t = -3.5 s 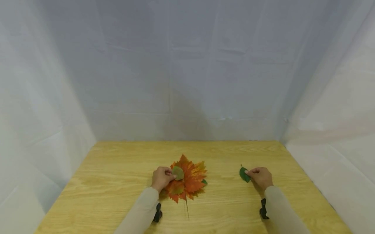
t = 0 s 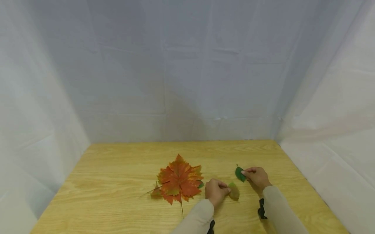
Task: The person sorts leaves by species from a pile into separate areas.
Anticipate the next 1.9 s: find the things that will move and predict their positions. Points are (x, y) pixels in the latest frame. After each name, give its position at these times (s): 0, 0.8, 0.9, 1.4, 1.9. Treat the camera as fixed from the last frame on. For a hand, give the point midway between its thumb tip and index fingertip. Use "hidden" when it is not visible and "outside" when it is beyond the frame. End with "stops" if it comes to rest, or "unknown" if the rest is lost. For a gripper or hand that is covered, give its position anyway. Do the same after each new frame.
left hand: (223, 186) (184, 187) (181, 192) (180, 199) (180, 200)

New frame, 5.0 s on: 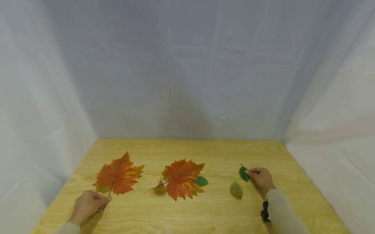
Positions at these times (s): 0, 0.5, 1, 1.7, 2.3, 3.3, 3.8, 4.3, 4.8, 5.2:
small orange-brown leaf: (159, 189) (159, 189) (159, 189) (161, 190) (163, 190) (160, 185) (160, 184) (160, 180) (162, 178) (163, 180)
right hand: (240, 170) (238, 164) (187, 163) (157, 178) (156, 178) (161, 173) (162, 175) (164, 172) stops

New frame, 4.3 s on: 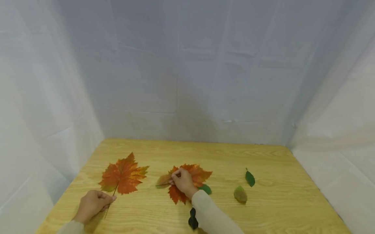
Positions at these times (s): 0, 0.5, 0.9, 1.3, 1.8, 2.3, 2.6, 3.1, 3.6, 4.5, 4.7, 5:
small orange-brown leaf: (163, 181) (166, 179) (167, 181) (182, 172) (237, 174) (253, 195) (253, 196) (253, 196) (253, 197) (252, 197) (252, 197) (253, 200)
left hand: (112, 197) (112, 197) (112, 197) (112, 197) (113, 197) (113, 197) (113, 197) (112, 198) (111, 198) (160, 180) stops
right hand: (168, 174) (169, 172) (168, 171) (181, 163) (230, 164) (245, 184) (245, 187) (245, 188) stops

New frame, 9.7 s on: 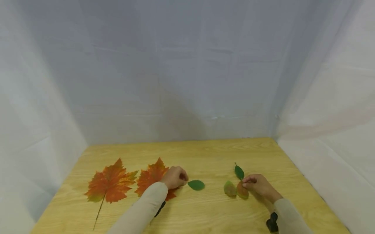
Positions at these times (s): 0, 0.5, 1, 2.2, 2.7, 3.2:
small dark green leaf: (196, 185) (196, 183) (204, 162) (224, 169) stops
left hand: (182, 179) (182, 180) (192, 167) (216, 175) (220, 177) (215, 169)

